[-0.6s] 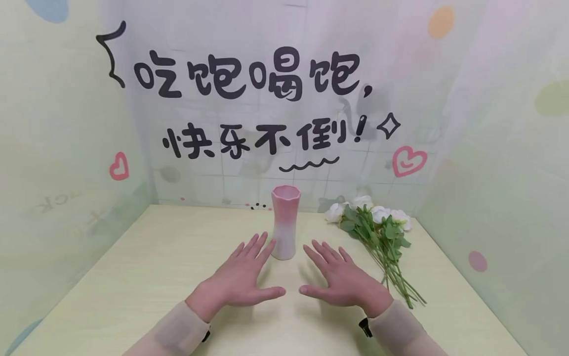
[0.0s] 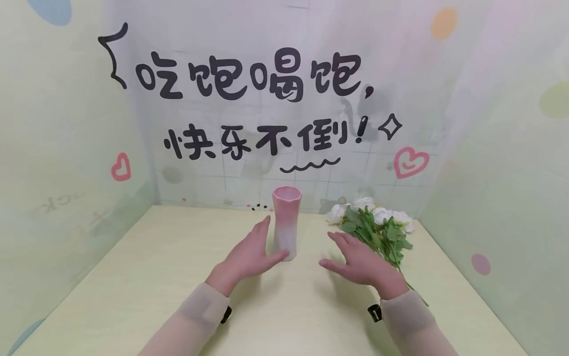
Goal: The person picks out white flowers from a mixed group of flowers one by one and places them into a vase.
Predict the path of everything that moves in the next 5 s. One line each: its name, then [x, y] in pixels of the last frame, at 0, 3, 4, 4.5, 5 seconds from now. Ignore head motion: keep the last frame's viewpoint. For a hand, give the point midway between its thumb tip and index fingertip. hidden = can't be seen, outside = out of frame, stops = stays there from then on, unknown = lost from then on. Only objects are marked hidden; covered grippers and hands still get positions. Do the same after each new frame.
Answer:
white rose with leafy stem: [390, 240] [388, 236] [388, 210] [389, 205] [387, 202]
right hand: [316, 246] [388, 254] [388, 233] [385, 226] [379, 222]

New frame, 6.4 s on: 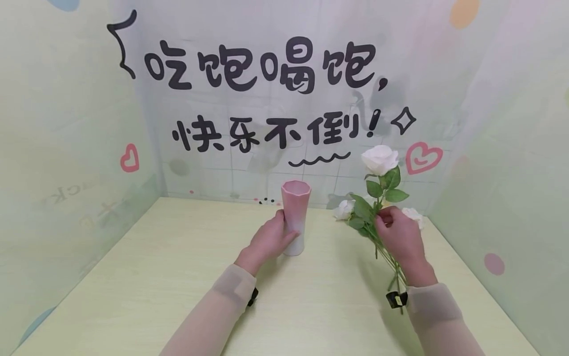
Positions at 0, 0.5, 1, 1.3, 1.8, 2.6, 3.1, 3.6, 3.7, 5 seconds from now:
white rose with leafy stem: [381, 195] [374, 191] [370, 172] [370, 160] [368, 147] [340, 146] [319, 155] [309, 160] [307, 160] [298, 182]
right hand: [368, 216] [359, 212] [354, 190] [353, 177] [347, 164] [318, 163] [303, 172] [296, 179] [296, 180] [312, 209]

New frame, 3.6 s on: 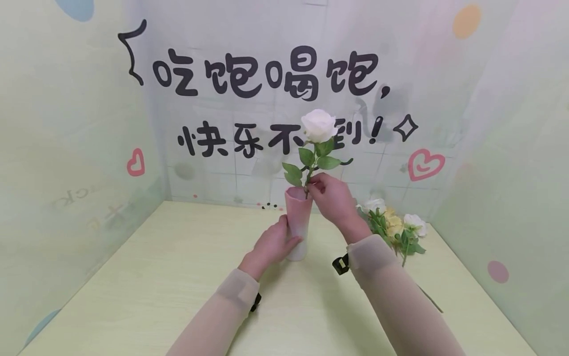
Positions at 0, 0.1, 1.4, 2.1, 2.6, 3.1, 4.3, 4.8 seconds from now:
white rose with leafy stem: [312, 165] [310, 165] [302, 186] stops
right hand: [300, 184] [299, 185] [315, 213] [326, 231] [342, 230] [362, 228] [387, 254] [388, 254]

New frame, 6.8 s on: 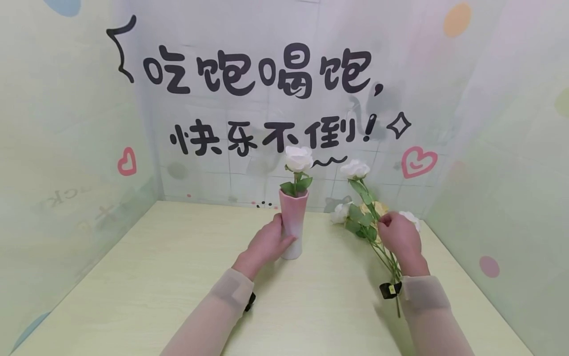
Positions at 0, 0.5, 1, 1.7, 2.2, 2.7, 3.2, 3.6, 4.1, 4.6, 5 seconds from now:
large white rose with leafy stem: [373, 211] [373, 201] [375, 199] [375, 195] [372, 190] [368, 185] [369, 162] [370, 135] [368, 120] [348, 122] [327, 139]
right hand: [372, 224] [369, 215] [367, 212] [366, 207] [365, 204] [358, 203] [356, 180] [353, 156] [342, 139] [324, 144] [308, 158]

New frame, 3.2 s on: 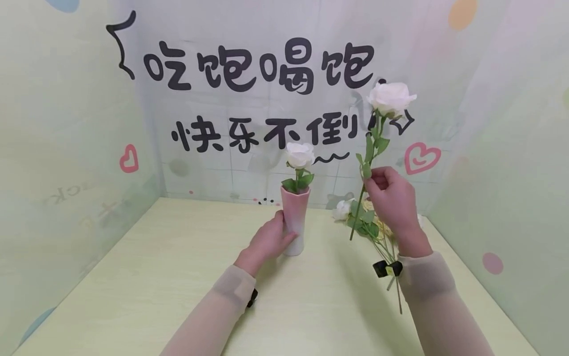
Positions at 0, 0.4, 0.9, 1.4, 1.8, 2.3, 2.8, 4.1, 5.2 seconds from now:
large white rose with leafy stem: [371, 159] [372, 132] [370, 117] [351, 119] [329, 136] [305, 165] [302, 184] stops
right hand: [358, 177] [355, 153] [344, 136] [326, 140] [310, 155] [298, 179] [299, 180] [312, 186] [340, 216]

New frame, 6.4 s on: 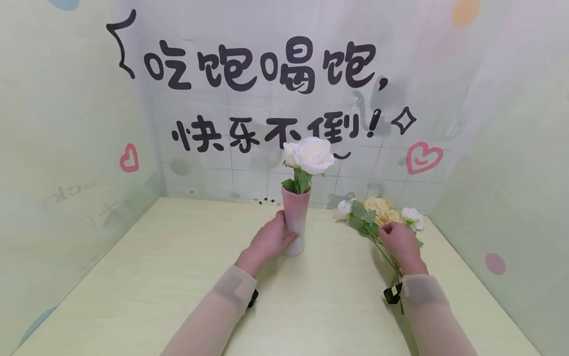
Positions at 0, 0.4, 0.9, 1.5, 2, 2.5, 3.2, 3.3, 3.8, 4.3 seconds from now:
small white rose with leafy stem: [373, 236] [373, 236] [375, 239] [375, 238] [374, 237] [374, 233] [371, 225] [371, 225] [368, 220] [366, 216]
right hand: [373, 233] [373, 239] [374, 244] [374, 245] [373, 242] [371, 239] [365, 229] [364, 228] [362, 225] [360, 219]

